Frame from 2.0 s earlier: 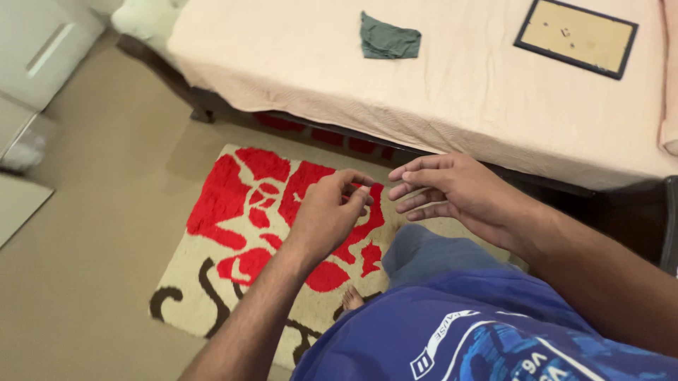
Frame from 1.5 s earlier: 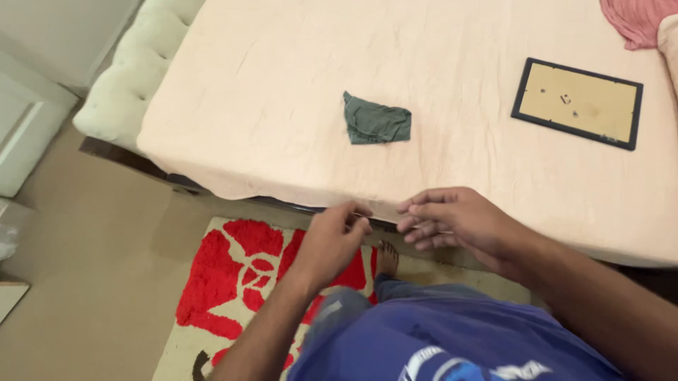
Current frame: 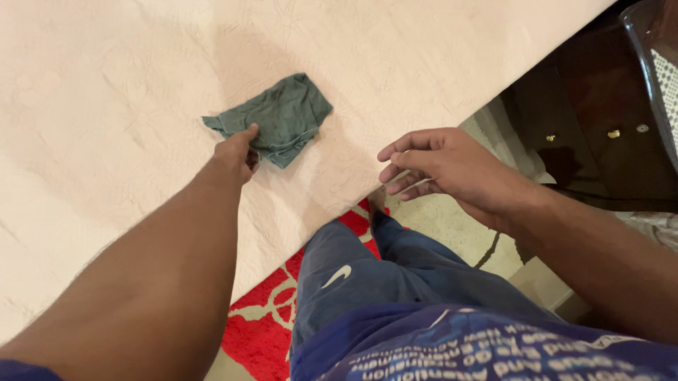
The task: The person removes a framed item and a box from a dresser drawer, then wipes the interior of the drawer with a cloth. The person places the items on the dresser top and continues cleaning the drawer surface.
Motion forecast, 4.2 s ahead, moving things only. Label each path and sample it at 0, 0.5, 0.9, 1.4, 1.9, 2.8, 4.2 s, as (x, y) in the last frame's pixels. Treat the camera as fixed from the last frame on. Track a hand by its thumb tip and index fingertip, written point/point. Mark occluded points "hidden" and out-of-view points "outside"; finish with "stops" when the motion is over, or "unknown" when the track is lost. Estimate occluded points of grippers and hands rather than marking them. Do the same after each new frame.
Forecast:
green cloth: (278, 119) (320, 81) (533, 171) outside outside outside outside
left hand: (257, 126)/(253, 136) (319, 83)/(320, 75) (549, 123)/(560, 69) outside outside outside outside
right hand: (396, 156)/(384, 165) (439, 146)/(434, 134) (545, 159)/(503, 147) outside outside outside outside

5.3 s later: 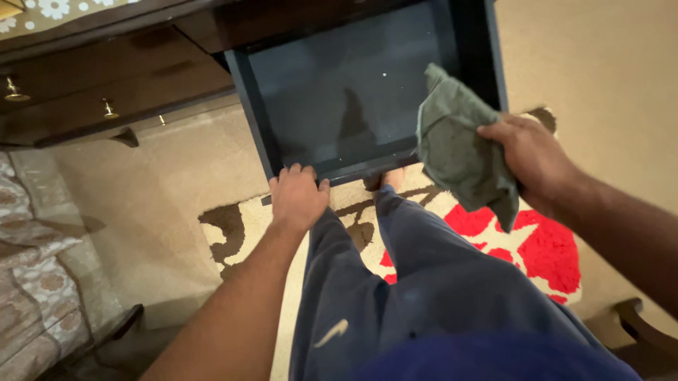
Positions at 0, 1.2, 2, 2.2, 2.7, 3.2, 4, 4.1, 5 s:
green cloth: (464, 148) (421, 64) (443, 73) (427, 76) (333, 118) (350, 102) (367, 93) (347, 108) (426, 72)
left hand: (326, 183)/(314, 180) (307, 146)/(306, 148) (307, 157)/(306, 156) (304, 156)/(299, 141) (306, 154)/(286, 126) stops
right hand: (487, 127)/(467, 128) (400, 101)/(418, 50) (431, 55)/(444, 49) (420, 69)/(428, 64) (337, 139)/(328, 123) (362, 114)/(354, 95) (380, 112)/(373, 87) (361, 124)/(349, 98) (421, 74)/(433, 46)

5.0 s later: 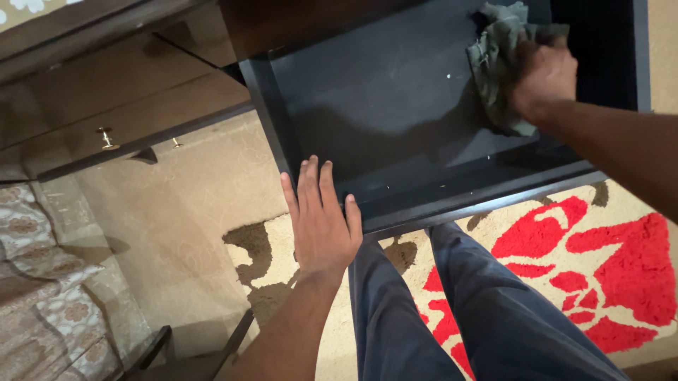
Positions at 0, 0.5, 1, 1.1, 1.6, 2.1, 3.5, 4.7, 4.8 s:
green cloth: (506, 69) (369, 136) (431, 95) (492, 72) (459, 132) (349, 164) (346, 158) (350, 175) (347, 175)
right hand: (500, 71)/(519, 33) (387, 158)/(386, 145) (457, 112)/(451, 73) (512, 96)/(517, 58) (480, 129)/(477, 125) (362, 184)/(346, 166) (368, 176)/(358, 153) (360, 192)/(354, 181) (354, 192)/(347, 184)

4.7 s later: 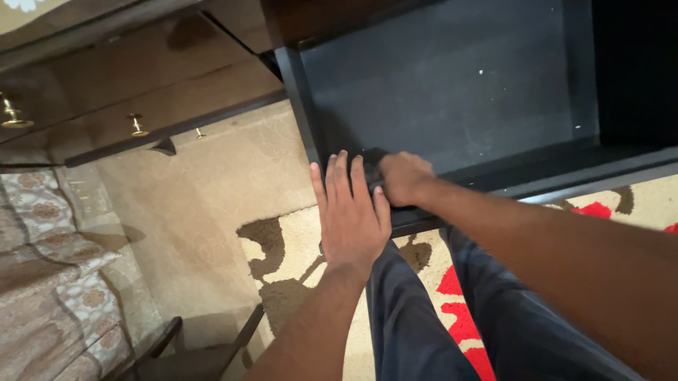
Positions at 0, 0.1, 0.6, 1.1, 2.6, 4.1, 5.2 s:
green cloth: (373, 171) (370, 171) (547, 133) (543, 159) (553, 126) (554, 143) (433, 153)
right hand: (383, 189)/(376, 178) (377, 189)/(369, 181) (559, 122)/(570, 114) (530, 166)/(510, 147) (571, 131)/(568, 130) (563, 141)/(579, 141) (455, 152)/(454, 146)

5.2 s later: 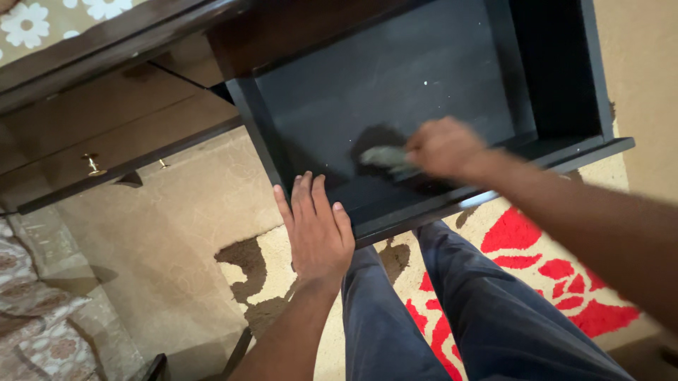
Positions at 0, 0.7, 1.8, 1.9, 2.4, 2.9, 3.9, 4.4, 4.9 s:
green cloth: (394, 160) (460, 157) (500, 135) (501, 137) (449, 159) (321, 212) (432, 148) (505, 140) (328, 215)
left hand: (338, 205)/(321, 177) (338, 204)/(321, 176) (298, 206)/(282, 173) (294, 208)/(273, 185) (294, 212)/(282, 194) stops
right hand: (413, 157)/(413, 151) (471, 161)/(479, 163) (508, 150)/(520, 140) (506, 153)/(516, 146) (463, 175)/(457, 168) (329, 220)/(328, 218) (449, 148)/(437, 131) (496, 146)/(515, 144) (326, 219)/(341, 213)

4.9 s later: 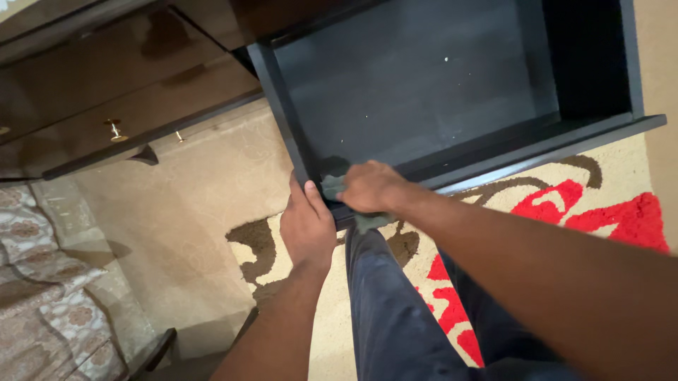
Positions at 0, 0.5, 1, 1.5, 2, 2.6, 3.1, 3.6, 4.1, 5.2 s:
green cloth: (341, 193) (461, 126) (474, 145) (343, 200) (538, 116) (395, 173) (352, 180) (540, 118) (415, 167) (525, 121)
right hand: (339, 196)/(354, 191) (469, 117)/(481, 118) (460, 141)/(484, 149) (326, 197)/(336, 189) (535, 114)/(550, 118) (391, 169)/(413, 164) (352, 170)/(365, 168) (531, 119)/(554, 122) (407, 169)/(423, 174) (527, 125)/(541, 122)

